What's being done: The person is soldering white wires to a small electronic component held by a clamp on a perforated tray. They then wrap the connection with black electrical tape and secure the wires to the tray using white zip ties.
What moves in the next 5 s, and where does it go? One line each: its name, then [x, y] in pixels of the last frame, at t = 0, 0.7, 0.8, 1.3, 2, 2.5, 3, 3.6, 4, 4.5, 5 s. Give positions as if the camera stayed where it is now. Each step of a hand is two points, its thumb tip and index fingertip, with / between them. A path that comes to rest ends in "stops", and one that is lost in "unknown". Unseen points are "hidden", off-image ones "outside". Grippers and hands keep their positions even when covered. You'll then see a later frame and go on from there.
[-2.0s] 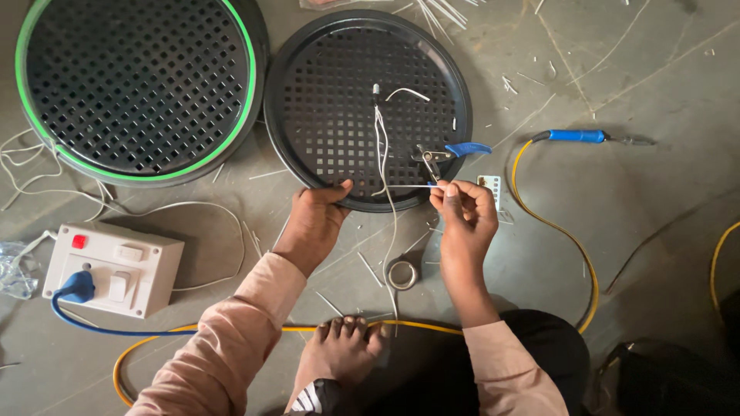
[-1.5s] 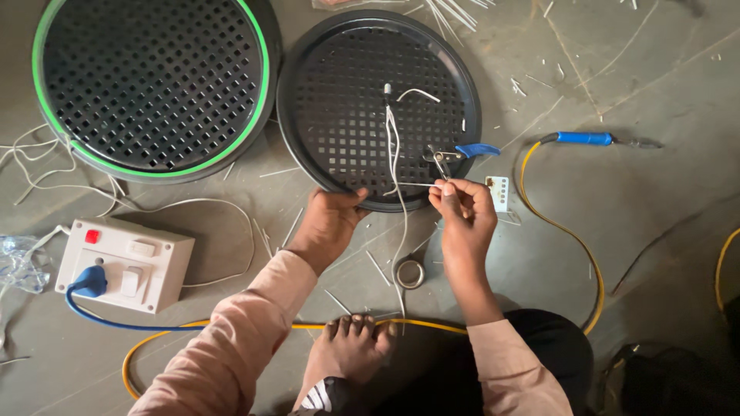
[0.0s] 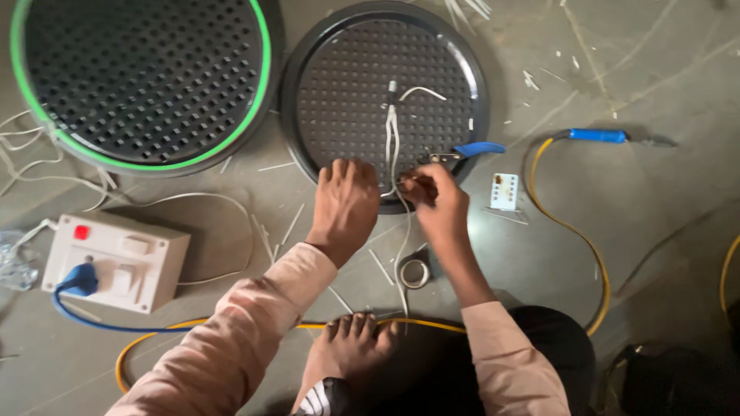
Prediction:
white zip tie: [393, 188] [400, 175] [402, 176] [402, 177] [398, 185] [390, 179] [385, 176] [387, 180] [388, 182] [386, 183] [390, 173]
left hand: [365, 188]/[366, 177] [384, 179]/[391, 169] [384, 179]/[392, 168] [384, 180]/[392, 169] [386, 183]/[392, 176] [367, 181]/[384, 166] [372, 151]/[392, 140] [389, 146]/[394, 135] [391, 154]/[394, 130] [394, 176]/[397, 134] [394, 176]/[397, 134]
right hand: [407, 181]/[414, 175] [402, 179]/[406, 170] [401, 179]/[404, 170] [405, 181]/[404, 171] [405, 186]/[408, 179] [412, 179]/[416, 170] [378, 172]/[394, 167] [389, 177]/[398, 178] [405, 190]/[409, 185] [411, 200]/[409, 191] [413, 192]/[412, 187]

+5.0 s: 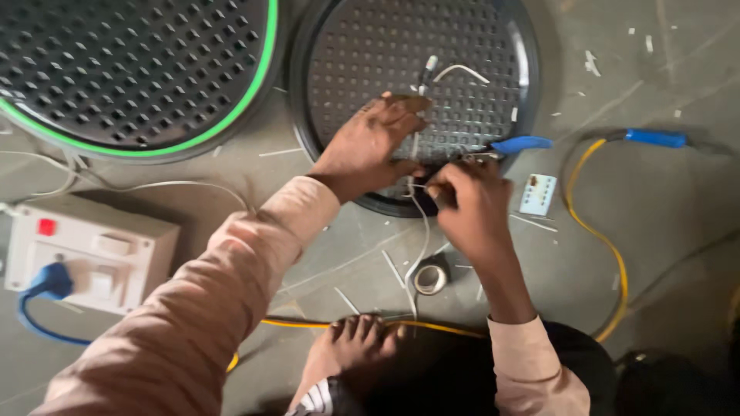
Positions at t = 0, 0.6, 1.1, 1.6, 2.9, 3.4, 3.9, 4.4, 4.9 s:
black round perforated tray: [414, 95] [414, 95] [414, 95] [414, 95] [414, 95] [414, 95] [414, 95] [389, 111] [408, 126]
white zip tie: [419, 186] [418, 188] [417, 192] [416, 195] [495, 238] stops
white zip tie: hidden hidden hidden hidden hidden hidden outside [530, 122] [502, 109]
white wires with small component: [417, 129] [420, 132] [418, 132] [419, 132] [480, 177] stops
left hand: [416, 176]/[425, 127] [416, 174]/[427, 129] [410, 169]/[425, 128] [412, 175]/[422, 128] [416, 171]/[423, 118] [419, 169]/[428, 119] [357, 141]/[335, 110] [292, 167]/[279, 155] [361, 95]/[398, 92]
right hand: [436, 197]/[436, 192] [447, 180]/[448, 179] [421, 181]/[423, 181] [423, 184]/[434, 183] outside unknown

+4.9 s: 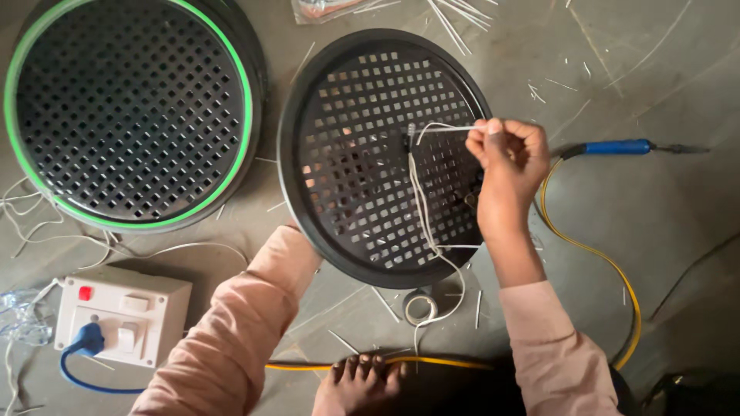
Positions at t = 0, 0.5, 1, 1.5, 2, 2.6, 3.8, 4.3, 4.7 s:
white zip tie: [449, 129] [436, 120] [429, 123] [435, 125] [433, 124] [417, 132] [369, 155] [377, 157] [385, 147]
left hand: [333, 136]/[365, 130] [320, 137]/[350, 129] [317, 135]/[347, 128] [315, 138]/[344, 132] [318, 139]/[346, 135] [319, 143]/[347, 140] [306, 179]/[287, 171] [358, 170]/[360, 158] [366, 160]/[375, 143]
right hand: [491, 122]/[495, 123] [474, 117]/[479, 117] [457, 121]/[458, 122] [466, 119]/[469, 121] [457, 119]/[460, 121] [444, 124]/[448, 125] [399, 148]/[405, 147] [390, 151]/[397, 147] [396, 148]/[392, 139]

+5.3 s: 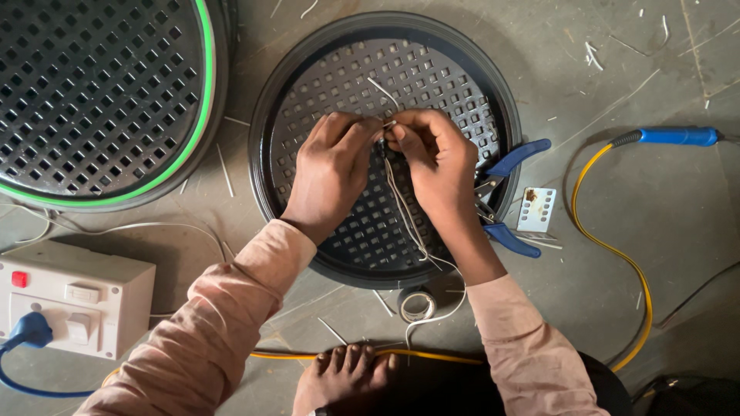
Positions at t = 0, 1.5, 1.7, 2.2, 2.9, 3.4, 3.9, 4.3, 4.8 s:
white zip tie: [387, 126] [399, 132] [400, 129] [386, 137] [394, 122] [390, 125] [395, 121] [408, 115] [403, 113]
left hand: [366, 142]/[376, 123] [365, 136]/[385, 128] [375, 135]/[381, 127] [369, 136]/[378, 129] [382, 155]/[377, 117] [384, 150]/[374, 121] [383, 150]/[376, 117] [381, 144]/[375, 115] [369, 148]/[375, 117]
right hand: [399, 127]/[397, 120] [383, 154]/[400, 143] [387, 150]/[397, 141] [393, 136]/[403, 136] [413, 116]/[417, 117] [411, 121]/[420, 122] [408, 111]/[415, 113] [395, 135]/[404, 130] [390, 137]/[396, 134]

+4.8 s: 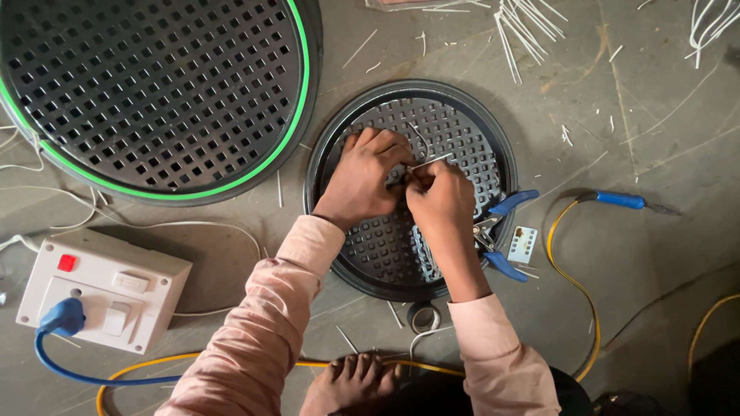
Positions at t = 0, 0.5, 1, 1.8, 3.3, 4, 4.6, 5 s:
black round perforated tray: [410, 191] [410, 191] [410, 191] [410, 191] [410, 191] [414, 200] [418, 202] [411, 208]
white zip tie: [429, 162] [428, 163] [428, 165] [413, 171] [434, 172] stops
white zip tie: hidden hidden hidden hidden [517, 59] [466, 212] [469, 216] [463, 221]
left hand: [397, 186]/[408, 162] [397, 169]/[411, 164] [403, 173]/[408, 166] [401, 170]/[404, 166] [406, 167]/[407, 158] [322, 208]/[300, 199] [351, 200]/[387, 192] [351, 212]/[382, 199]
right hand: [413, 179]/[417, 177] [410, 185]/[419, 179] [415, 182]/[415, 176] [419, 172]/[425, 172] [539, 33]/[541, 35] [491, 211]/[496, 205] [493, 216]/[499, 210] [491, 220]/[495, 213]

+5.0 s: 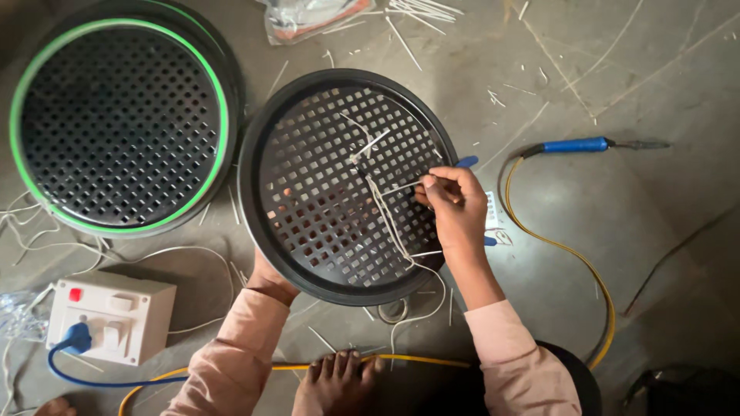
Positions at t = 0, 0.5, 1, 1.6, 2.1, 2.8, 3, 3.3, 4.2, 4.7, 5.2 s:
black round perforated tray: [350, 186] [373, 192] [359, 195] [360, 196] [361, 194] [356, 171] stops
white zip tie: [401, 187] [406, 190] [406, 188] [410, 190] [408, 190] [364, 206] [373, 196] [376, 192] stops
left hand: [282, 196]/[315, 181] [257, 210]/[315, 204] [298, 187]/[354, 178] [309, 193]/[357, 182] [321, 199]/[359, 187] [328, 221]/[308, 223] [365, 208]/[357, 203] [366, 197]/[360, 190] [359, 198]/[366, 186] stops
right hand: [428, 180]/[433, 172] [426, 179]/[429, 173] [427, 176]/[430, 169] [431, 177]/[435, 171] [428, 175]/[432, 170] [390, 190]/[394, 181] [389, 190]/[391, 180] [383, 196]/[383, 185] stops

